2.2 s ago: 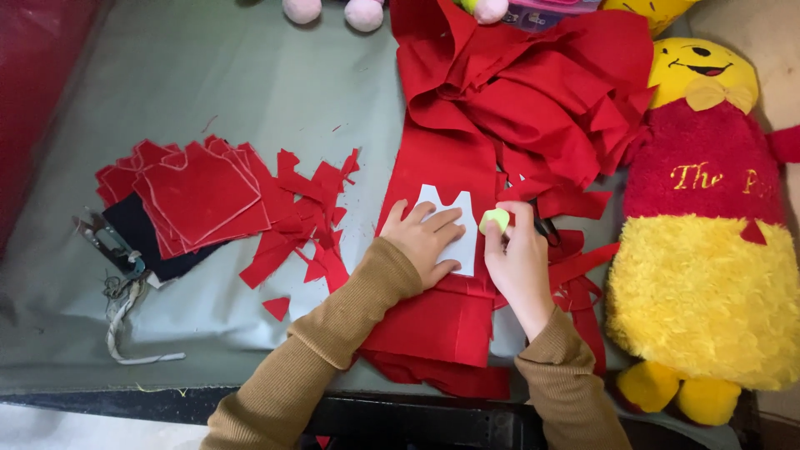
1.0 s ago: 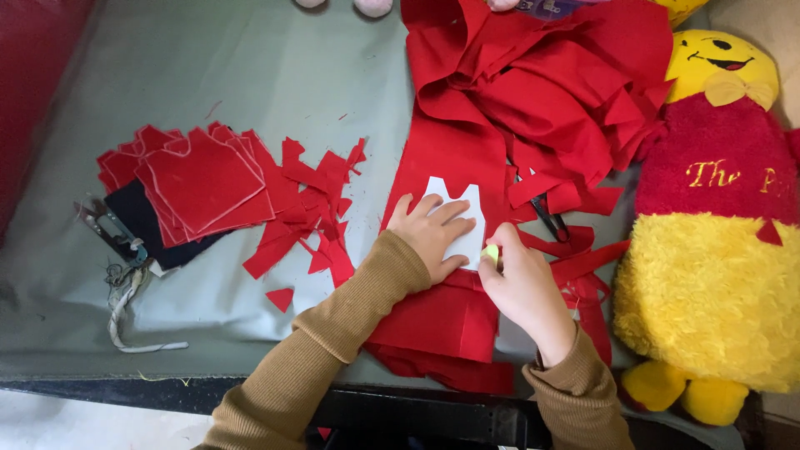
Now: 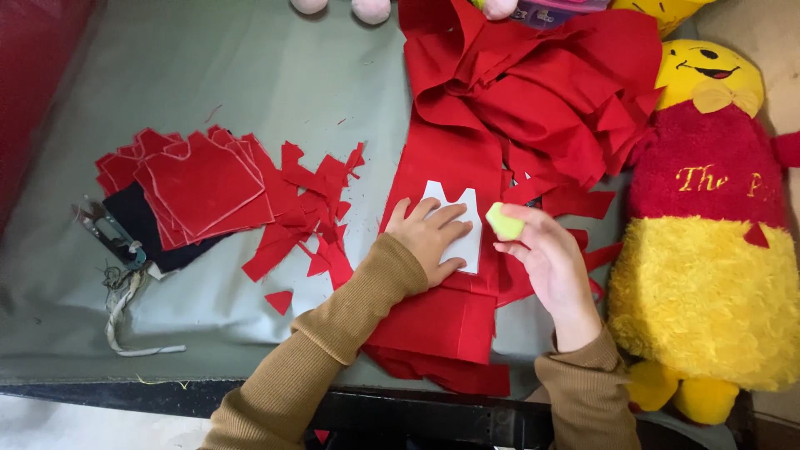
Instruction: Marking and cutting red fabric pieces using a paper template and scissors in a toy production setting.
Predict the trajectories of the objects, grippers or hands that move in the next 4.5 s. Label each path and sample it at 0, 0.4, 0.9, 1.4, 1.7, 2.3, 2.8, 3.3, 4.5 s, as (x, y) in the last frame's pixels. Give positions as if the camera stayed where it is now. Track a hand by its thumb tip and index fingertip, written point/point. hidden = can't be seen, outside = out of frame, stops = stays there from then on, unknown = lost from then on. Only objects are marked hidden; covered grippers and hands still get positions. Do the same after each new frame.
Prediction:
yellow-green tailor's chalk: (504, 222) (490, 194) (483, 186) (480, 192) (485, 210) (489, 225) (484, 181) (483, 182) (486, 170)
right hand: (519, 226)/(503, 204) (489, 200)/(502, 190) (482, 194)/(496, 194) (482, 203)/(489, 203) (490, 226)/(495, 224) (490, 238)/(498, 239) (488, 190)/(490, 178) (486, 186)/(487, 177) (490, 179)/(489, 168)

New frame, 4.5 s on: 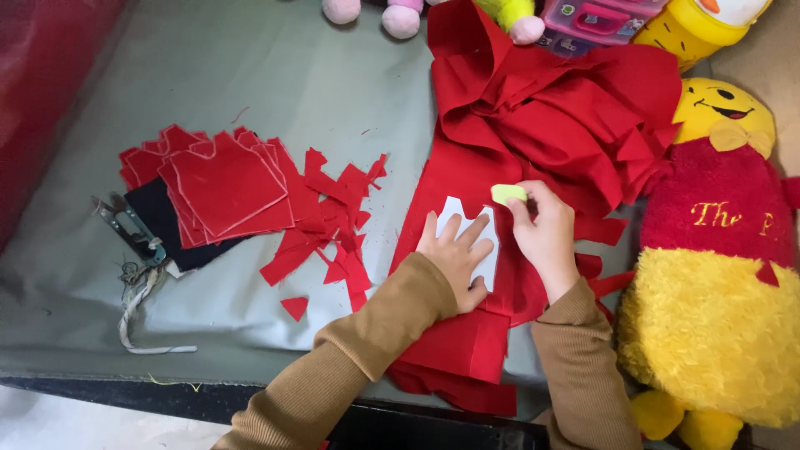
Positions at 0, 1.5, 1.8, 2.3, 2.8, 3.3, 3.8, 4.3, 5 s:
yellow-green tailor's chalk: (508, 194) (452, 188) (451, 188) (473, 190) (470, 194) (478, 207) (488, 201) (477, 210) (473, 210)
right hand: (510, 202)/(511, 191) (457, 187)/(456, 184) (456, 187)/(454, 183) (477, 193)/(478, 187) (470, 197)/(478, 199) (485, 209)/(480, 207) (495, 197)/(490, 196) (482, 209)/(477, 207) (480, 211)/(477, 208)

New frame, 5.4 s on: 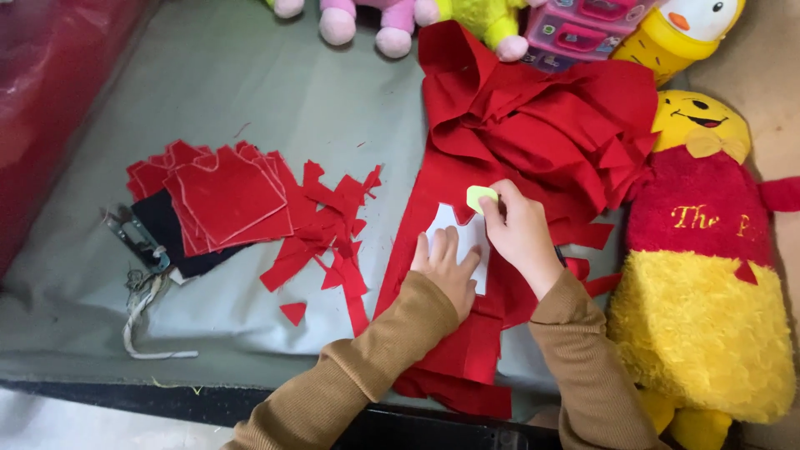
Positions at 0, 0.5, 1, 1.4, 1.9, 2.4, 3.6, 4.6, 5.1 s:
yellow-green tailor's chalk: (481, 198) (448, 197) (443, 192) (432, 206) (426, 219) hidden (440, 248) (550, 243) (550, 243)
white paper vest template: (458, 249) (450, 245) (449, 249) (446, 250) (443, 256) (466, 234) hidden (390, 179) (375, 196)
black thread snips: (547, 249) (547, 249) (547, 249) (547, 249) (547, 249) (547, 249) (547, 249) (547, 249) (581, 235)
left hand: (472, 282)/(473, 251) (478, 264)/(469, 243) (486, 274)/(467, 245) (495, 280)/(475, 257) (499, 298)/(475, 261) (447, 302)/(430, 270) unknown
right hand: (484, 203)/(485, 200) (446, 199)/(455, 198) (446, 200)/(454, 199) (439, 210)/(444, 215) (429, 223)/(438, 230) (417, 247)/(430, 248) (455, 242)/(449, 246) (534, 258)/(562, 224) (569, 258)/(559, 239)

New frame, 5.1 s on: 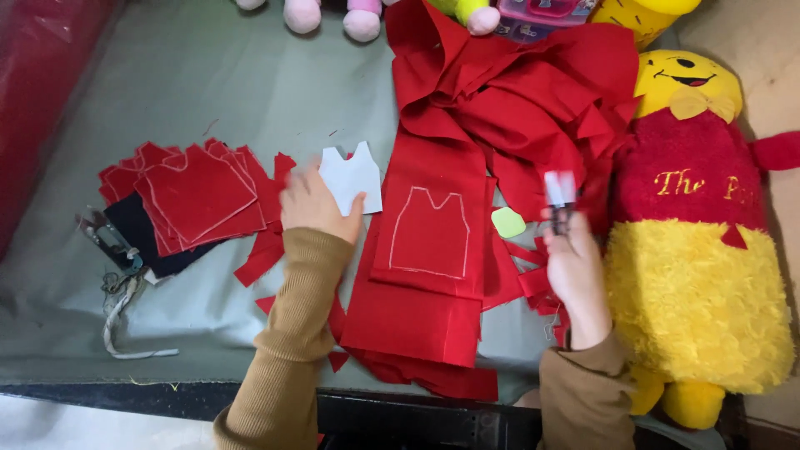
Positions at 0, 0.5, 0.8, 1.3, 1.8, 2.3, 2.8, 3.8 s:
black thread snips: (560, 209) (522, 228) (501, 235) (455, 273) (441, 287) (484, 244) (514, 231) (513, 211)
large red fabric: (472, 146) (474, 146) (472, 145) (476, 148) (475, 148) (483, 141) (489, 140) (496, 137)
left hand: (362, 196)/(316, 168) (398, 257)/(377, 252) (405, 231)/(395, 219) (455, 245)/(442, 250) (434, 221)/(441, 213) (455, 197)/(457, 207) (490, 208)/(475, 215) (418, 159)/(449, 163)
right hand: (553, 234)/(543, 214) (527, 219)/(501, 227) (513, 226)/(482, 224) (462, 265)/(434, 273) (452, 278)/(427, 279) (485, 235)/(465, 240) (518, 220)/(494, 230) (512, 216)/(504, 204)

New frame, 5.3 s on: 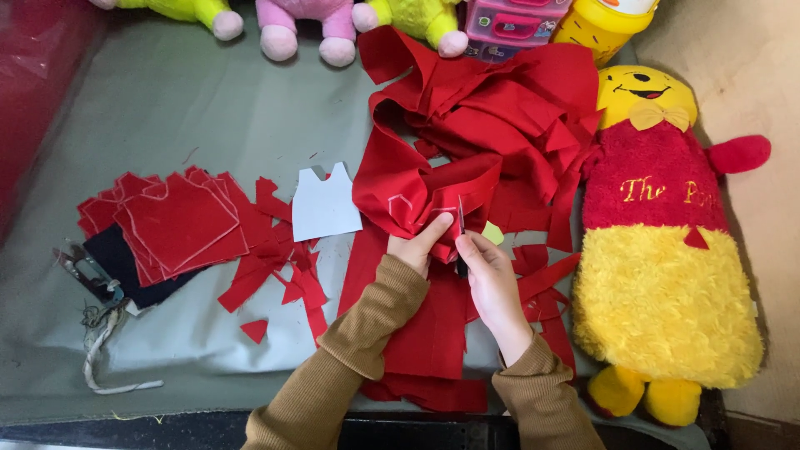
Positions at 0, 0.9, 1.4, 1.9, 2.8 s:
right hand: (463, 237)/(450, 230) (457, 235)/(446, 236) (459, 235)/(447, 233) (460, 235)/(447, 235) (459, 238)/(451, 246)

